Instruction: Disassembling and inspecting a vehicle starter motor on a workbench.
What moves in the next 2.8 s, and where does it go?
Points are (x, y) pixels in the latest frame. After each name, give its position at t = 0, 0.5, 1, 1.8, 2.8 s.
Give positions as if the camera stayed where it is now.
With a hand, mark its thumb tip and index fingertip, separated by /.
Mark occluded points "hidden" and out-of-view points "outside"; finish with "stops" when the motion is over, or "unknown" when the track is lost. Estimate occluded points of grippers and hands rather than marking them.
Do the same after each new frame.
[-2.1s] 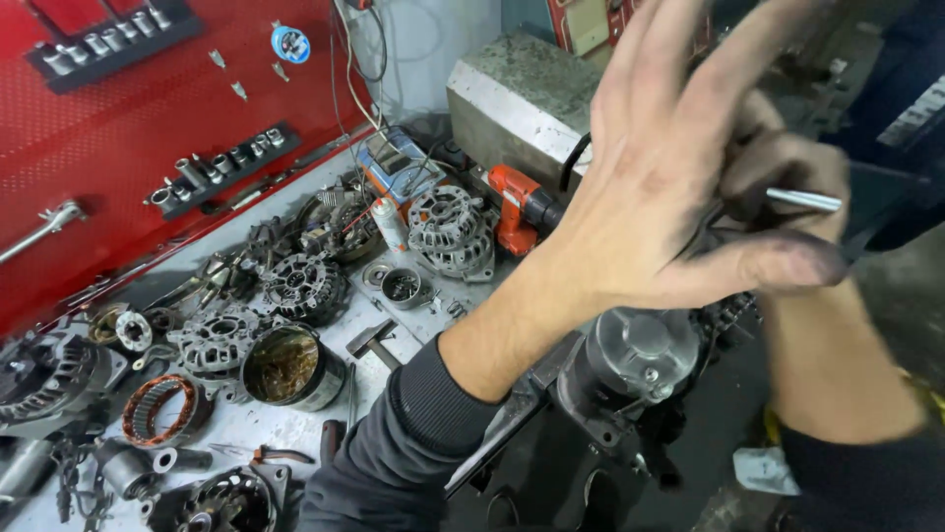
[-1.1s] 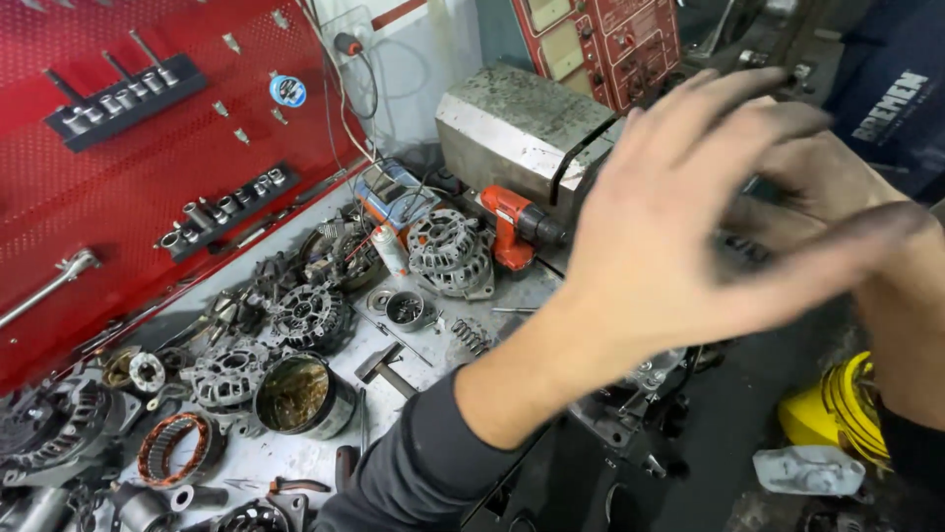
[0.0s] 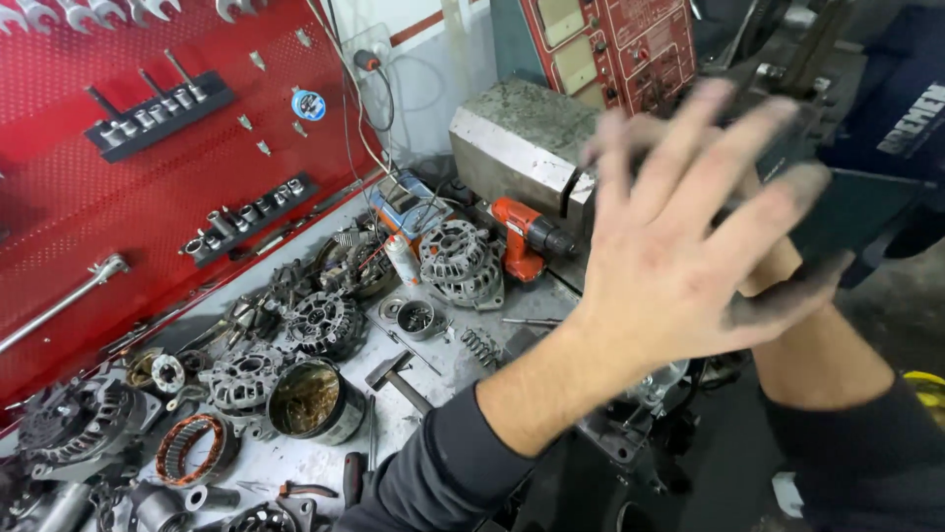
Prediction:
steel T-handle socket wrench: hidden (668, 217) hidden hidden (739, 132)
left hand: (839, 270)/(837, 189) (702, 267)/(720, 198) (843, 147)/(788, 106) (889, 343)/(863, 147) (858, 214)/(817, 112)
right hand: (760, 191)/(744, 151) (668, 208)/(694, 183) (728, 207)/(740, 165) (738, 184)/(748, 150) (769, 217)/(810, 225)

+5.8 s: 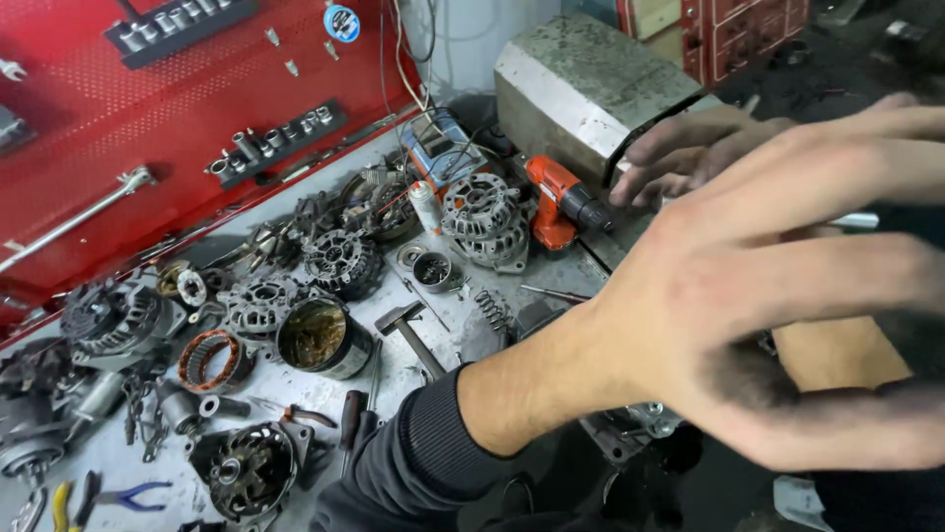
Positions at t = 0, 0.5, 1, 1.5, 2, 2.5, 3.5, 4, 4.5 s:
steel T-handle socket wrench: hidden hidden hidden (745, 202) hidden hidden (765, 238) (703, 202) hidden
left hand: (875, 388)/(921, 259) (851, 245)/(850, 180) (861, 274)/(794, 119) (668, 282)/(667, 255) (652, 235)/(589, 100) (753, 157)/(795, 87) (689, 214)/(610, 58) (918, 250)/(896, 103) (860, 96)/(872, 71)

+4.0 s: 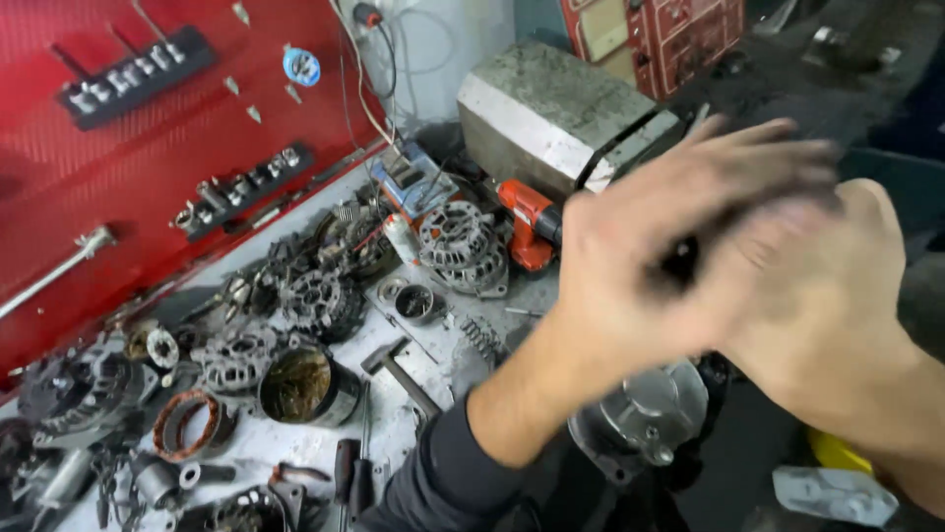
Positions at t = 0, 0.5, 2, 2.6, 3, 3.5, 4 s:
steel T-handle socket wrench: (682, 254) hidden (657, 335) (699, 290) (731, 256) hidden hidden
left hand: (910, 328)/(865, 186) (825, 166)/(831, 138) (829, 319)/(857, 248) (779, 142)/(781, 196) (708, 119)/(756, 47) (929, 458)/(901, 271) (941, 326)/(872, 179)
right hand: (731, 259)/(744, 268) (741, 220)/(748, 219) (672, 275)/(714, 225) (724, 229)/(760, 227) (715, 260)/(736, 224) (737, 338)/(767, 323) (798, 269)/(805, 244)

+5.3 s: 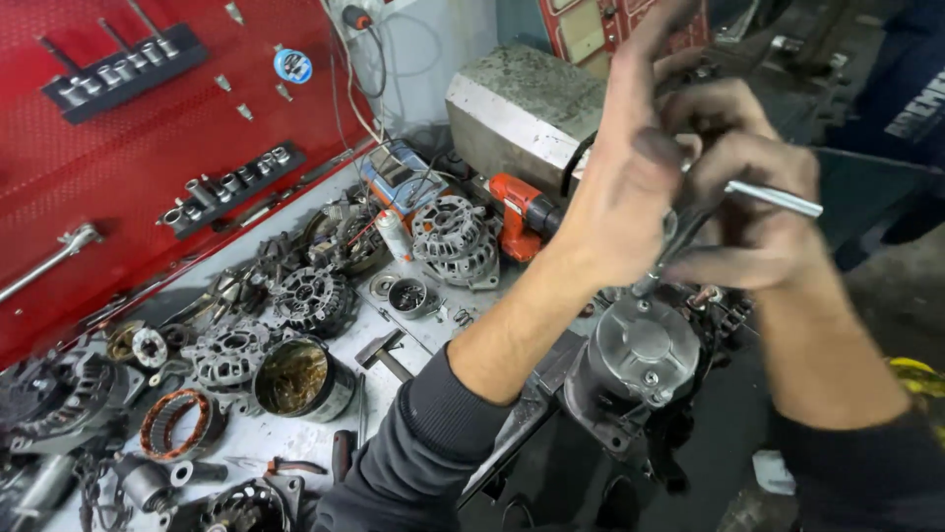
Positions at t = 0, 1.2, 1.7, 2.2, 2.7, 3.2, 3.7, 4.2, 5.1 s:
steel T-handle socket wrench: (709, 207) hidden (654, 236) (645, 261) (696, 170) (695, 188) (695, 207) (696, 241) (738, 307)
left hand: (652, 172)/(656, 46) (872, 221)/(828, 98) (798, 207)/(798, 149) (793, 103)/(777, 85) (653, 32)/(743, 45) (836, 326)/(790, 142) (795, 220)/(799, 139) (647, 258)/(675, 234) (661, 357)/(682, 338)

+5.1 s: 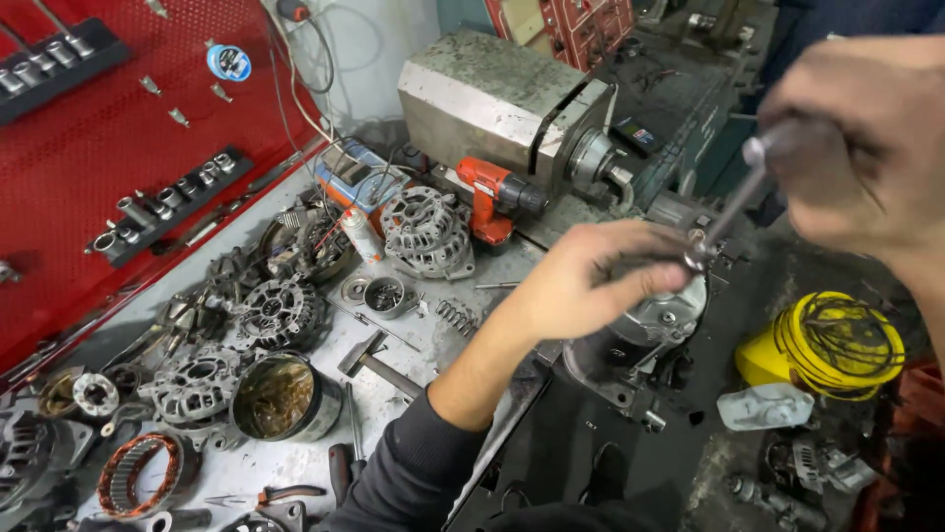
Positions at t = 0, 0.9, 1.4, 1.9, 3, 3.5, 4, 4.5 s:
steel T-handle socket wrench: (734, 204) (755, 274) (762, 236) (768, 195) (707, 220) (719, 236) (706, 235) (697, 234)
left hand: (668, 270)/(681, 252) (683, 330)/(694, 314) (919, 375)/(871, 238) (866, 125)/(892, 54) (705, 289)/(690, 244) (588, 244)/(583, 222) (825, 95)/(796, 68) (753, 87)/(786, 113)
right hand: (757, 122)/(771, 134) (769, 198)/(804, 232) unknown

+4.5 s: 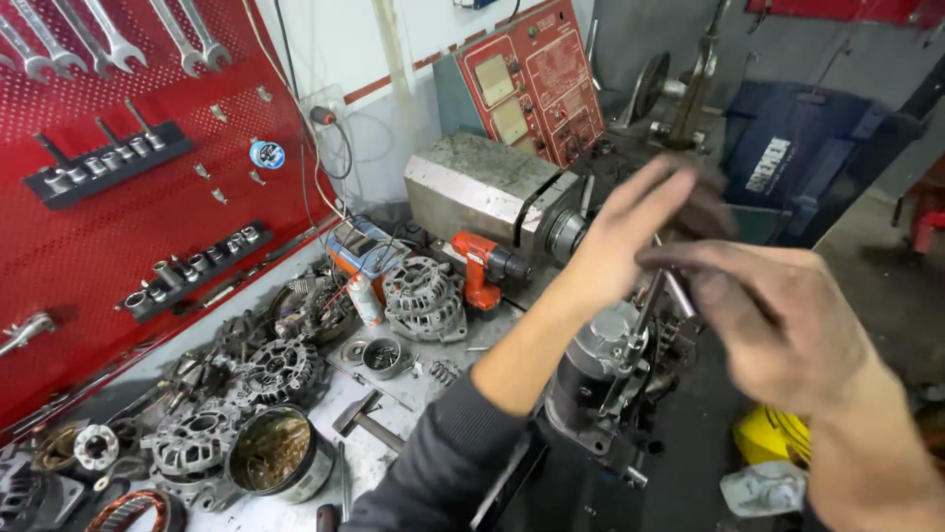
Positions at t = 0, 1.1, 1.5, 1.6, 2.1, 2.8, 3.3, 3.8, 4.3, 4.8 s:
steel T-handle socket wrench: (654, 288) (676, 255) (658, 252) (651, 251) (646, 284) (651, 280) (651, 297) (673, 292) (652, 293) hidden
left hand: (681, 185)/(710, 203) (760, 354)/(771, 310) (760, 333)/(757, 312) (734, 352)/(717, 336) (695, 160)/(693, 152) (659, 293)/(605, 210) (630, 292)/(643, 263) (660, 242)/(686, 241) (633, 257)/(648, 237) (779, 302)/(743, 243)
right hand: (691, 286)/(668, 255) (599, 244)/(591, 276) (622, 250)/(597, 261) (656, 237)/(638, 258) (660, 276)/(705, 323) (666, 296)/(632, 267) (683, 289)/(675, 257) (655, 303)/(707, 352) (669, 319)/(656, 263) (721, 269)/(701, 231)

